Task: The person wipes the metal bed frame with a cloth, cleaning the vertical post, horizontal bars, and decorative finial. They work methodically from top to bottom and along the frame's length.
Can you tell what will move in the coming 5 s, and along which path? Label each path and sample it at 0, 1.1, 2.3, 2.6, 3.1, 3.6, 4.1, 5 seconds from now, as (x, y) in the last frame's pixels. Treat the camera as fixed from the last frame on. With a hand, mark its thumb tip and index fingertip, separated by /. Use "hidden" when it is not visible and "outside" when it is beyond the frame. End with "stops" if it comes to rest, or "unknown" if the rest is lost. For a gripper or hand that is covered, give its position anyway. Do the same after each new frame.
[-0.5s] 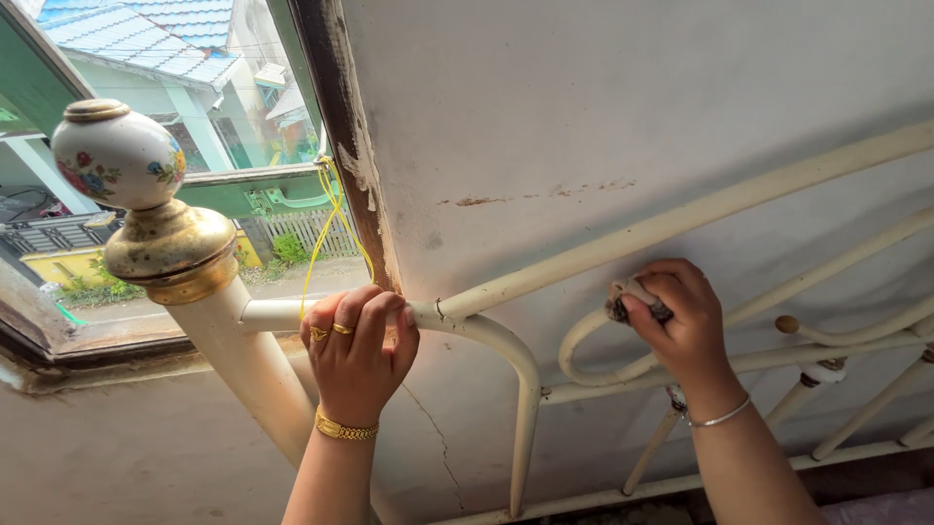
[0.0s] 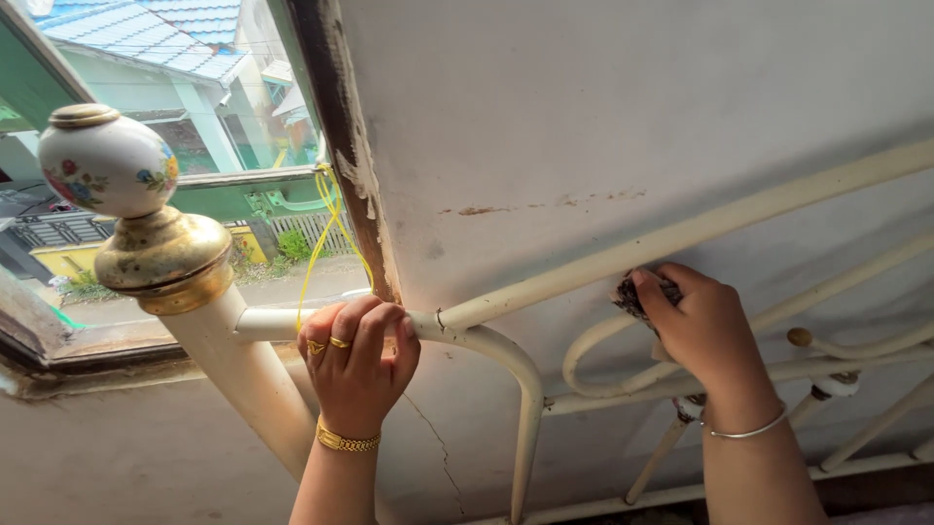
small dirty patterned cloth: (638, 296) (659, 314) (584, 337) (573, 332) (571, 322) (581, 323) (598, 350) (601, 332)
left hand: (404, 321)/(401, 312) (393, 313)/(391, 313) (409, 320)/(404, 304) (400, 319)/(404, 303) (391, 311)/(400, 302) (347, 340)/(355, 330) (352, 334)/(349, 318) (402, 320)/(387, 303)
right hand: (641, 277)/(643, 308) (680, 309)/(688, 299) (596, 314)/(605, 315) (594, 308)/(594, 312) (590, 299)/(590, 304) (600, 306)/(600, 314) (597, 313)/(606, 327) (627, 303)/(630, 323)

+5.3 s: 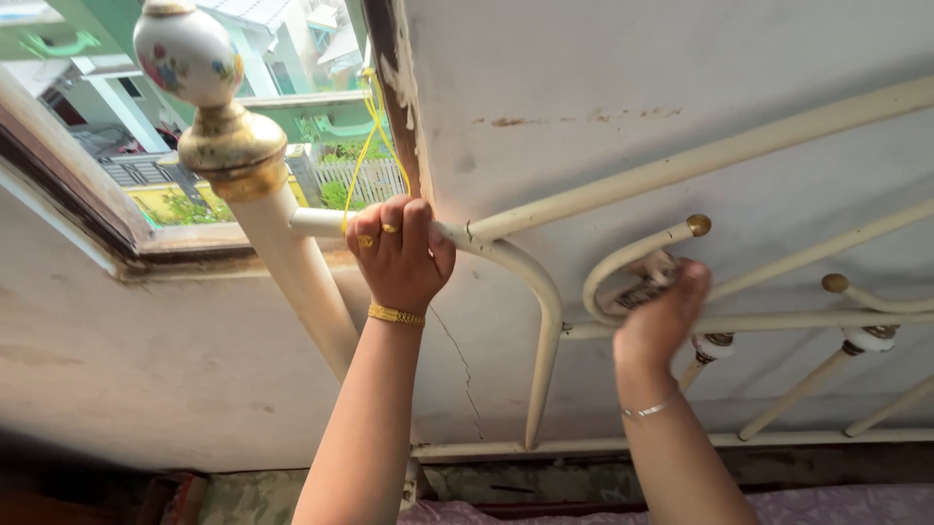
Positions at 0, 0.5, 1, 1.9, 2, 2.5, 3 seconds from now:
small dirty patterned cloth: (642, 280) (597, 280) (590, 305) (593, 314) (593, 311) (684, 319) (650, 245)
right hand: (695, 268)/(669, 265) (574, 270)/(605, 271) (574, 307)/(593, 288) (575, 319)/(604, 305) (575, 314)/(601, 303) (656, 306)/(680, 293) (633, 227)/(665, 259)

